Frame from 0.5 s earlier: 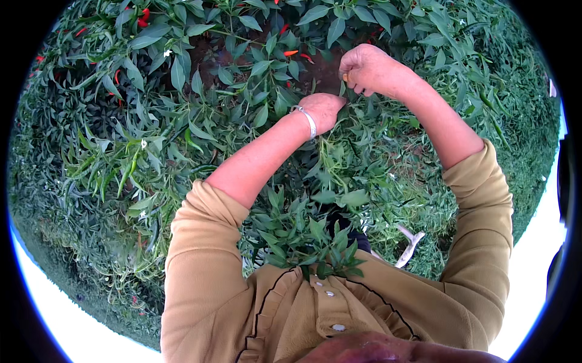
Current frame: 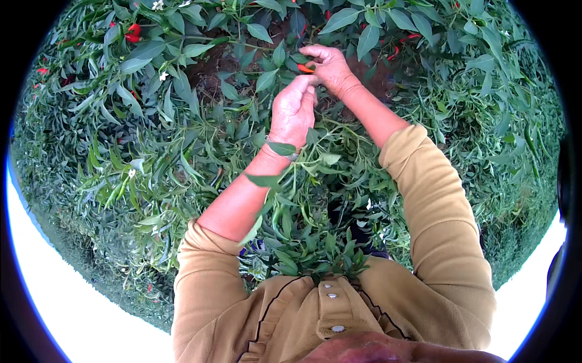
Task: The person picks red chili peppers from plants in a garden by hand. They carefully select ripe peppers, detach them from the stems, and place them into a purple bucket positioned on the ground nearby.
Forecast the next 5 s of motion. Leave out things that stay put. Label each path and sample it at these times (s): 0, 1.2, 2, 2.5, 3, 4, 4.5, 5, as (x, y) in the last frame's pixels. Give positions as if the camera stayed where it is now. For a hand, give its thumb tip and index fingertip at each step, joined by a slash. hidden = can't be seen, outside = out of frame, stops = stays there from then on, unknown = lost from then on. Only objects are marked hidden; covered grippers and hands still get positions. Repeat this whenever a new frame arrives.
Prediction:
bunch of red chili peppers: (305, 68) hidden (288, 53) (294, 59) (300, 56) (316, 48) (311, 28) (319, 23)
left hand: (312, 90)/(317, 81) (311, 65)/(307, 64) (295, 52)/(294, 55) (296, 53)/(297, 60) (332, 34)/(324, 44) (332, 53)/(329, 47) (324, 24)/(325, 28) (329, 30)/(319, 31)
right hand: (296, 64)/(293, 53) (302, 73)/(301, 68) (302, 87)/(302, 78) (303, 76)/(304, 75) (307, 75)/(306, 69) (322, 54)/(318, 53) (320, 68)/(318, 68) (312, 84)/(316, 89)

